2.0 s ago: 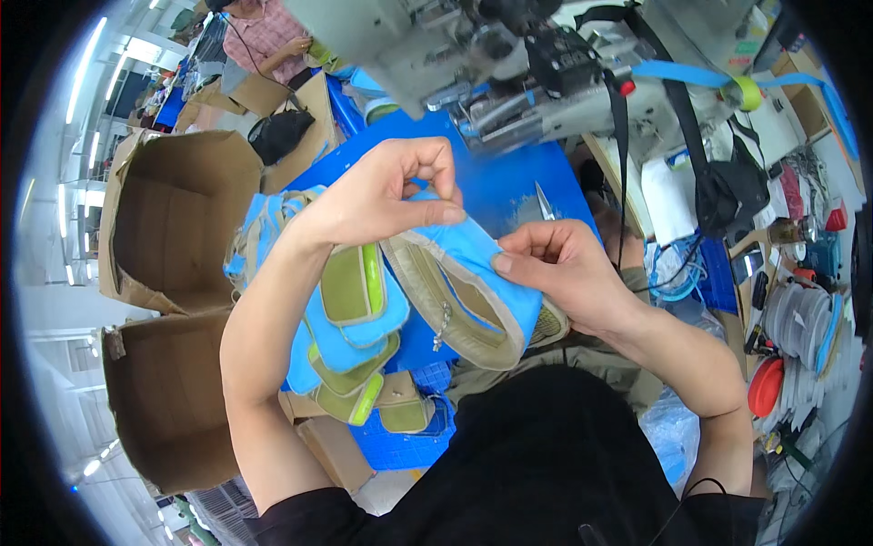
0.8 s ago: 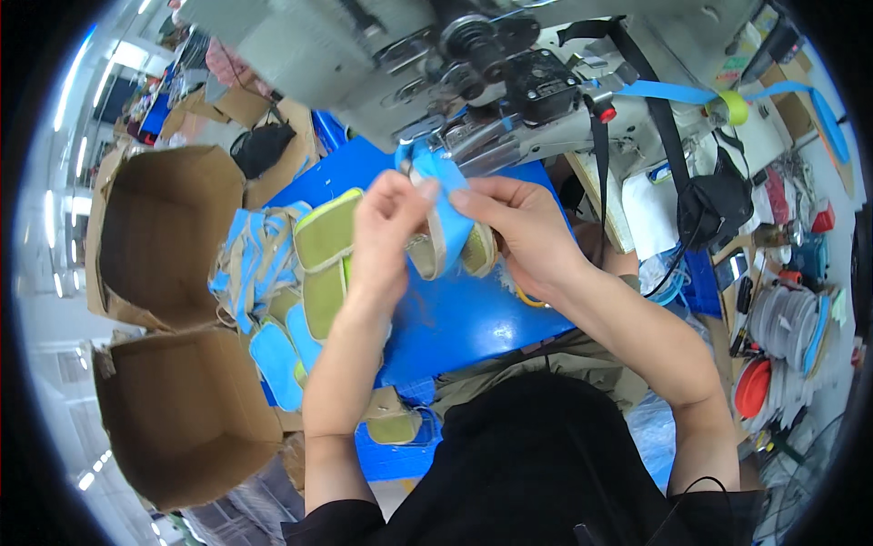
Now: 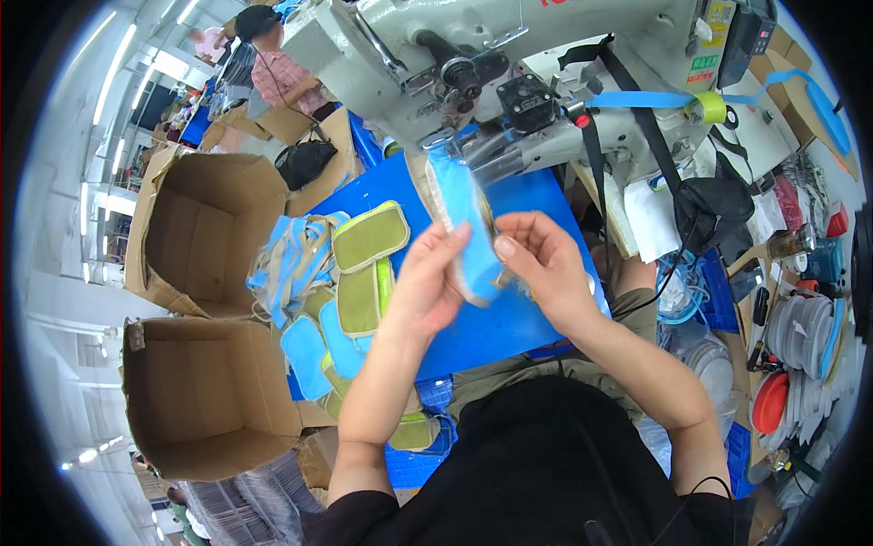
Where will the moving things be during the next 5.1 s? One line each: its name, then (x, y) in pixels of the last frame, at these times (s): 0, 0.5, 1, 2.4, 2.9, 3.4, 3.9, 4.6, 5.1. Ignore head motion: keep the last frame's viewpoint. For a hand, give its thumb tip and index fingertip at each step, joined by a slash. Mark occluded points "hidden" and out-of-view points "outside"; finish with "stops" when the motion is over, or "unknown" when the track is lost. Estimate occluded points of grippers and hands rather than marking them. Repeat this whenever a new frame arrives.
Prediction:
blue and olive zippered pouch: (461, 225) (462, 222) (448, 225) (477, 220) (473, 223) (467, 232) (469, 237) (444, 235) (453, 208)
left hand: (461, 221)/(477, 213) (408, 110)/(427, 103) (436, 247)/(453, 240) (522, 270)/(529, 267) (524, 287)/(532, 293) (450, 197)/(456, 203) (426, 162)/(429, 158) (431, 194)/(419, 181) (473, 229)/(474, 211)
right hand: (497, 244)/(499, 227) (477, 272)/(483, 280) (480, 237)/(475, 233) (507, 236)/(504, 244) (524, 264)/(511, 261) (500, 272)/(500, 279) (494, 267)/(506, 288) (478, 232)/(486, 227) (472, 227)/(474, 210)

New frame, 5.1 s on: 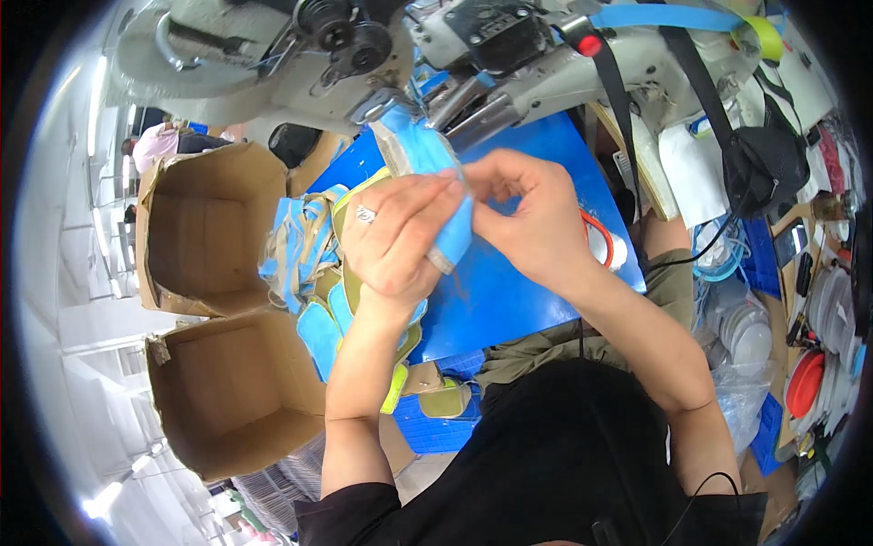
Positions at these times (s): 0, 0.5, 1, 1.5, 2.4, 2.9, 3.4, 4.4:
blue and olive zippered pouch: (430, 184) (427, 175) (410, 185) (429, 169) (419, 197) (456, 201) (428, 206) (428, 200)
left hand: (460, 208)/(455, 188) (452, 181)/(448, 159) (430, 171)/(396, 147) (450, 184)/(446, 169) (414, 169)/(400, 150) (455, 190)/(457, 166) (441, 191)/(430, 156) (447, 197)/(438, 148)
right hand: (459, 205)/(459, 181) (457, 186)/(457, 168) (436, 177)/(451, 157) (452, 177)/(460, 158) (436, 173)/(447, 158) (471, 186)/(459, 164) (453, 198)/(448, 169) (445, 173)/(442, 150)

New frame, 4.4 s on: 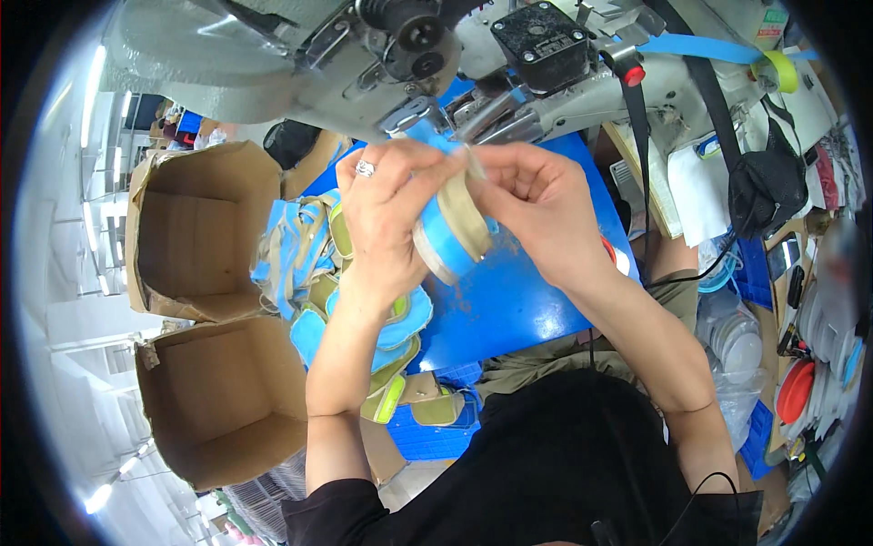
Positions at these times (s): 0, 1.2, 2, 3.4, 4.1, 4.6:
blue and olive zippered pouch: (447, 212) (448, 208) (442, 186) (462, 200) (462, 214) (468, 211)
left hand: (466, 210)/(461, 159) (462, 200)/(456, 171) (432, 163)/(442, 153) (468, 167)/(441, 134) (479, 180)/(439, 134) (477, 149)/(438, 114)
right hand: (467, 186)/(463, 160) (467, 187)/(471, 170) (460, 161)/(467, 147) (472, 197)/(482, 178) (482, 199)/(471, 179) (490, 189)/(477, 171)

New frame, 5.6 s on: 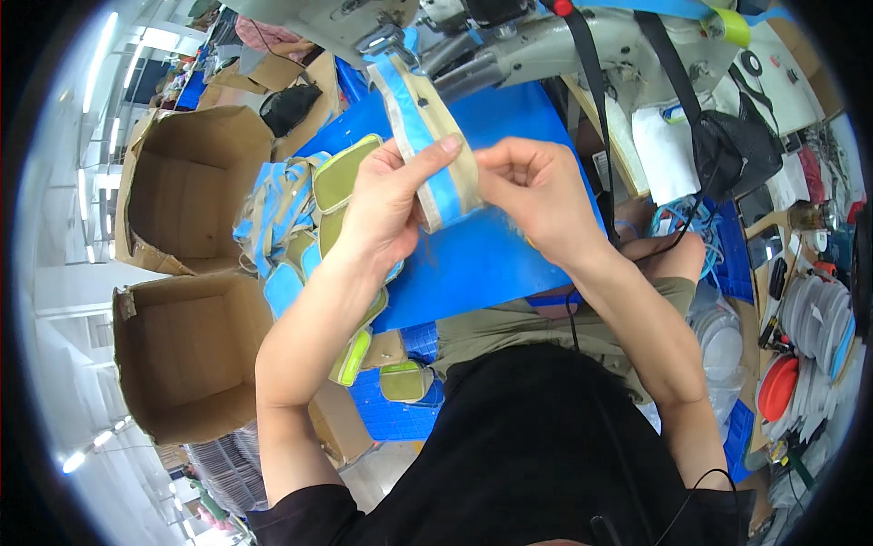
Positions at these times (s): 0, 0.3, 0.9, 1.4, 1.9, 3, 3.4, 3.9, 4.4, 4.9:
blue and olive zippered pouch: (427, 143) (424, 141) (416, 124) (405, 110) (411, 105) (402, 107) (414, 122) (408, 121) (412, 120) (418, 120)
left hand: (452, 141)/(452, 140) (452, 143)/(455, 141) (432, 105)/(436, 106) (421, 102)/(424, 94) (431, 95)/(427, 88) (418, 108)/(414, 91) (429, 97)/(419, 81) (390, 98)/(404, 89) (417, 101)/(419, 99) (417, 87)/(421, 87)
right hand: (472, 179)/(462, 169) (475, 187)/(469, 181) (451, 148)/(446, 140) (435, 117)/(434, 105) (445, 110)/(438, 98) (434, 126)/(441, 104) (439, 131)/(439, 116) (435, 145)/(431, 125) (446, 157)/(445, 143) (447, 138)/(442, 126)

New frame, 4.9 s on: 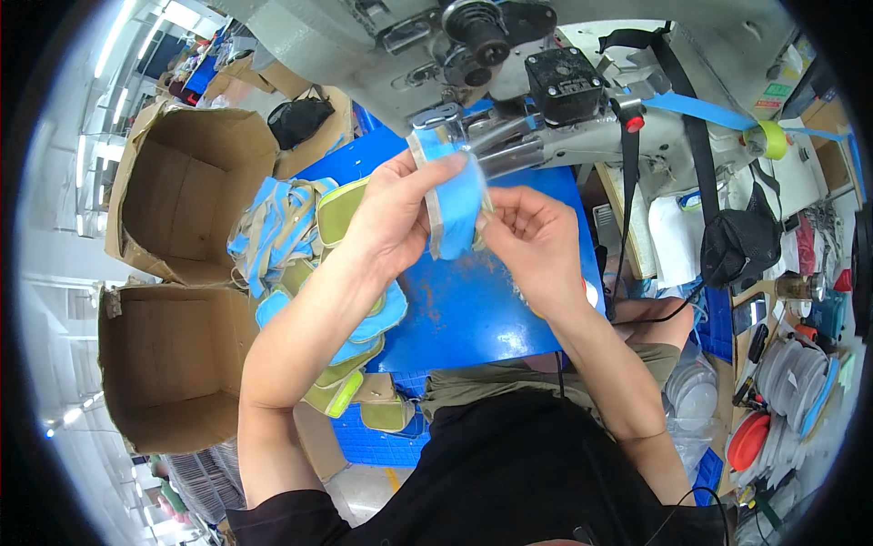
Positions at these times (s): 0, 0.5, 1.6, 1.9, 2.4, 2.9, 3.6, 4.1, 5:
blue and olive zippered pouch: (452, 191) (448, 197) (453, 193) (443, 183) (442, 197) (446, 188) (449, 205) (450, 197) (460, 207)
left hand: (456, 158)/(458, 153) (428, 169)/(442, 168) (471, 165)/(468, 153) (455, 181)/(456, 169) (424, 151)/(442, 147) (464, 182)/(458, 166) (448, 169)/(438, 151) (441, 166)/(442, 147) (474, 175)/(452, 139)
right hand: (478, 216)/(473, 200) (477, 223)/(478, 197) (476, 203)/(478, 184) (468, 189)/(475, 171) (469, 191)/(481, 182) (471, 197)/(480, 183) (469, 182)/(469, 168) (451, 211)/(467, 178) (471, 210)/(471, 190)

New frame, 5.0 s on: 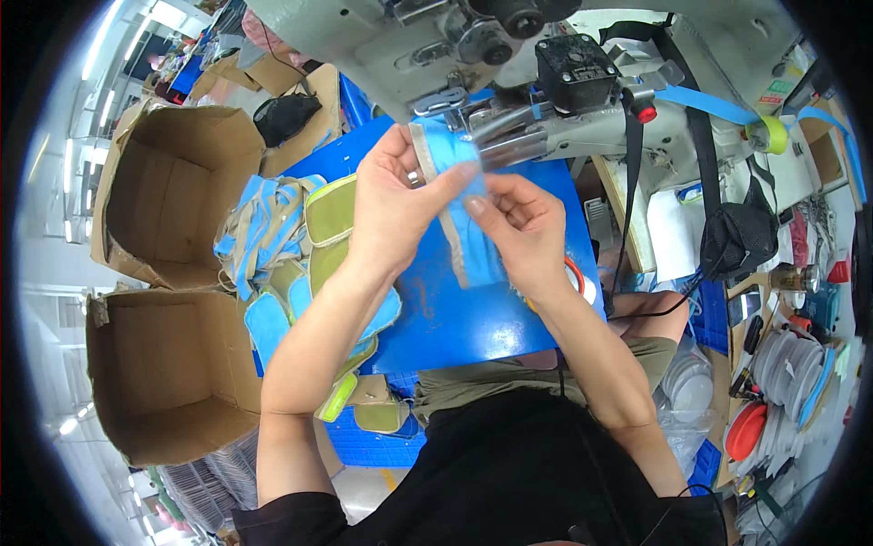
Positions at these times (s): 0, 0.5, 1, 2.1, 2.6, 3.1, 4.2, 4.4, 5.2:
blue and olive zippered pouch: (458, 202) (466, 204) (466, 204) (450, 198) (440, 154) (441, 139) (436, 286) (437, 290) (461, 294)
scissors with red and yellow handles: (570, 273) (570, 273) (570, 273) (570, 273) (570, 273) (570, 273) (550, 285) (509, 290) (530, 265)
left hand: (473, 168)/(448, 131) (469, 158)/(440, 114) (458, 155)/(435, 119) (413, 97)/(424, 81) (437, 145)/(449, 147) (473, 160)/(478, 155) (360, 268)/(397, 257) (368, 261)/(408, 252) (434, 242)/(436, 231)
right hand: (469, 205)/(468, 184) (496, 193)/(490, 174) (548, 163)/(537, 172) (473, 168)/(460, 163) (815, 106)/(812, 84) unknown

